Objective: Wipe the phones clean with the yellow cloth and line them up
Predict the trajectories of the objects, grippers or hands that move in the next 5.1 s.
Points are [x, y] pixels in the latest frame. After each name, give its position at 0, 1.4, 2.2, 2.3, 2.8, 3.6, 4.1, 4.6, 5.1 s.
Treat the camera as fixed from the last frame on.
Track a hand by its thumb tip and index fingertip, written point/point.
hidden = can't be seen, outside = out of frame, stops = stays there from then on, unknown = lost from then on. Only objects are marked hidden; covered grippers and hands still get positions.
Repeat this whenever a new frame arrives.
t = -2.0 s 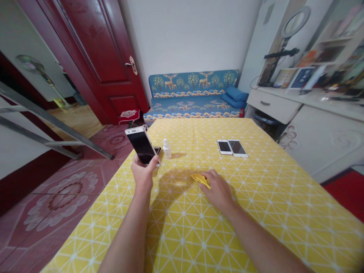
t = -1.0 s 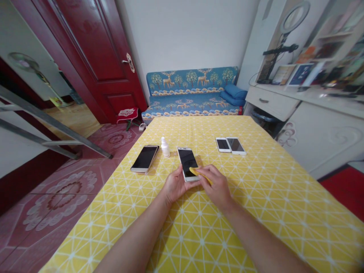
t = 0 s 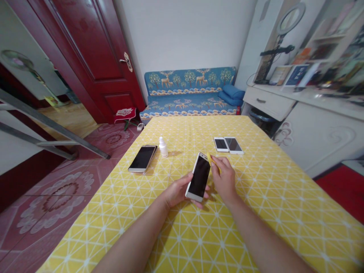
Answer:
white smartphone: [198, 177] [188, 165] [200, 177] [202, 178] [201, 178] [198, 176] [191, 165] [186, 164] [185, 163]
yellow cloth: [213, 162] [186, 179] [212, 158] [215, 159] [219, 160] [217, 159] [199, 168] [198, 177] [207, 177]
left hand: [192, 173]/[207, 178] [181, 164]/[195, 170] [194, 175]/[205, 171] [195, 176]/[206, 173] [189, 171]/[208, 181] [191, 171]/[197, 177] [189, 168]/[192, 167] [187, 167]/[186, 164] [187, 168]/[187, 161]
right hand: [214, 163]/[209, 155] [196, 184]/[184, 182] [216, 164]/[209, 155] [219, 164]/[211, 156] [224, 164]/[220, 165] [219, 164]/[216, 155] [206, 175]/[198, 169] [200, 179]/[198, 176] [207, 175]/[208, 174]

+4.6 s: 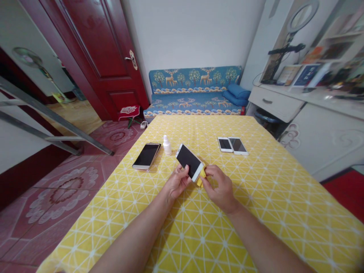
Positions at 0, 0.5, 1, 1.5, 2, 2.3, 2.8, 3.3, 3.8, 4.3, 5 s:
white smartphone: [189, 162] [189, 162] [190, 164] [198, 177] [197, 176] [199, 179] [190, 165] [190, 168] [190, 169] [186, 165] [191, 161]
yellow cloth: [202, 176] [211, 177] [186, 181] [204, 161] [212, 160] [203, 161] [183, 179] [197, 170] [214, 166] [206, 175] [206, 175]
left hand: [191, 166]/[189, 163] [191, 167]/[191, 160] [190, 166]/[195, 168] [194, 167]/[206, 178] [194, 168]/[207, 173] [194, 169]/[206, 177] [184, 162]/[198, 164] [181, 161]/[194, 162] [181, 161]/[196, 162] [191, 166]/[178, 150] [183, 160]/[173, 149]
right hand: [204, 178]/[202, 175] [211, 174]/[211, 174] [192, 188]/[184, 184] [207, 170]/[201, 158] [214, 165]/[210, 155] [208, 170]/[203, 157] [190, 187]/[181, 180] [203, 176]/[193, 169] [213, 165]/[208, 160] [198, 176]/[195, 169] [203, 170]/[202, 167]

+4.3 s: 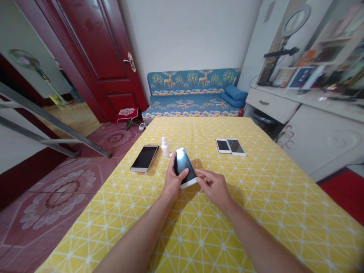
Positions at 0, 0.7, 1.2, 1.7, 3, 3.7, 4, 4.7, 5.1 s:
white smartphone: [184, 168] [190, 164] [256, 144] [249, 148] stops
gold smartphone: [145, 158] [145, 158] [145, 158] [145, 158] [147, 156] [138, 151] [156, 146] [183, 161] [190, 163]
yellow cloth: [202, 178] [202, 178] [202, 178] [202, 178] [199, 177] [199, 176] [200, 177] [208, 168] [209, 166]
left hand: [190, 168]/[176, 152] [181, 162]/[171, 151] [190, 167]/[188, 155] [192, 167]/[190, 157] [152, 162]/[136, 153] [147, 157]/[121, 151] [165, 157]/[156, 145] [183, 164]/[187, 161] [180, 161]/[193, 160]
right hand: [196, 178]/[194, 171] [201, 172]/[200, 169] [264, 150]/[259, 153] [260, 154]/[256, 155] [200, 181]/[197, 175] [200, 180]/[198, 175] [201, 179]/[198, 174] [208, 168]/[207, 167] [209, 167]/[207, 162]

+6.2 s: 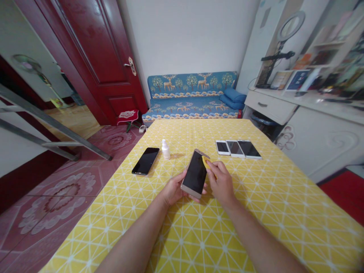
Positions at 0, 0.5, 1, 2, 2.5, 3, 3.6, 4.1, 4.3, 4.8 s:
gold smartphone: [196, 174] [201, 183] [197, 166] [204, 177] [199, 186] [197, 180] [198, 186] [199, 189] [197, 184] [184, 167]
yellow cloth: [205, 162] [209, 159] [185, 181] [216, 161] [210, 161] [212, 166] [202, 165] [201, 165] [194, 169] [189, 179]
left hand: [187, 170]/[203, 174] [194, 177]/[206, 175] [186, 169]/[196, 182] [191, 170]/[205, 174] [199, 181]/[202, 167] [193, 173]/[189, 158] [198, 178]/[198, 162] [197, 178]/[200, 166] [193, 173]/[196, 162] [178, 163]/[188, 159]
right hand: [209, 169]/[204, 160] [213, 168]/[209, 156] [194, 189]/[183, 183] [221, 165]/[210, 160] [214, 167]/[208, 166] [213, 168]/[209, 164] [208, 171]/[202, 160] [206, 170]/[200, 159] [201, 174]/[192, 165] [197, 184]/[186, 177]

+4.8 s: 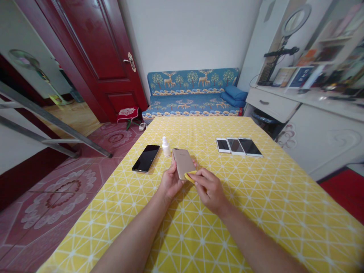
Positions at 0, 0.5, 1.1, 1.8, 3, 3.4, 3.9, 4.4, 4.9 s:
gold smartphone: [184, 164] [192, 171] [186, 166] [196, 187] [185, 163] [182, 163] [183, 164] [189, 170] [194, 184]
yellow cloth: [190, 177] [197, 166] [193, 174] [209, 163] [202, 176] [197, 187] [191, 182] [184, 172] [207, 159]
left hand: [179, 160]/[189, 156] [188, 164]/[193, 161] [188, 166]/[189, 161] [198, 182]/[201, 173] [186, 163]/[183, 163] [182, 161]/[182, 160] [186, 166]/[185, 158] [180, 160]/[197, 169] [195, 172]/[208, 185]
right hand: [197, 182]/[186, 175] [202, 172]/[195, 165] [201, 182]/[192, 172] [214, 167]/[206, 161] [203, 174]/[204, 173] [200, 188]/[197, 189] [193, 184]/[187, 177] [190, 181]/[180, 172] [214, 166]/[205, 154]

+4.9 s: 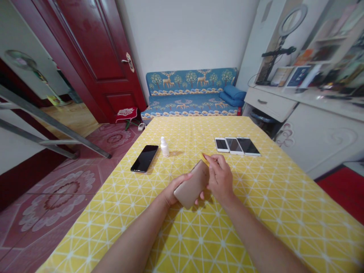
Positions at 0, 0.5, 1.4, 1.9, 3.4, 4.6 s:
gold smartphone: [193, 184] [187, 175] [183, 167] [191, 176] [210, 160] [230, 167]
yellow cloth: [205, 159] [205, 162] [190, 176] [184, 170] [200, 178] [200, 178]
left hand: [193, 172]/[207, 185] [182, 164]/[197, 165] [176, 163]/[186, 160] [178, 161]/[196, 171] [187, 164]/[184, 155] [190, 167]/[190, 162]
right hand: [212, 166]/[204, 154] [210, 166]/[203, 159] [199, 184]/[187, 176] [190, 178]/[181, 170] [219, 164]/[221, 166] [227, 180]/[236, 169]

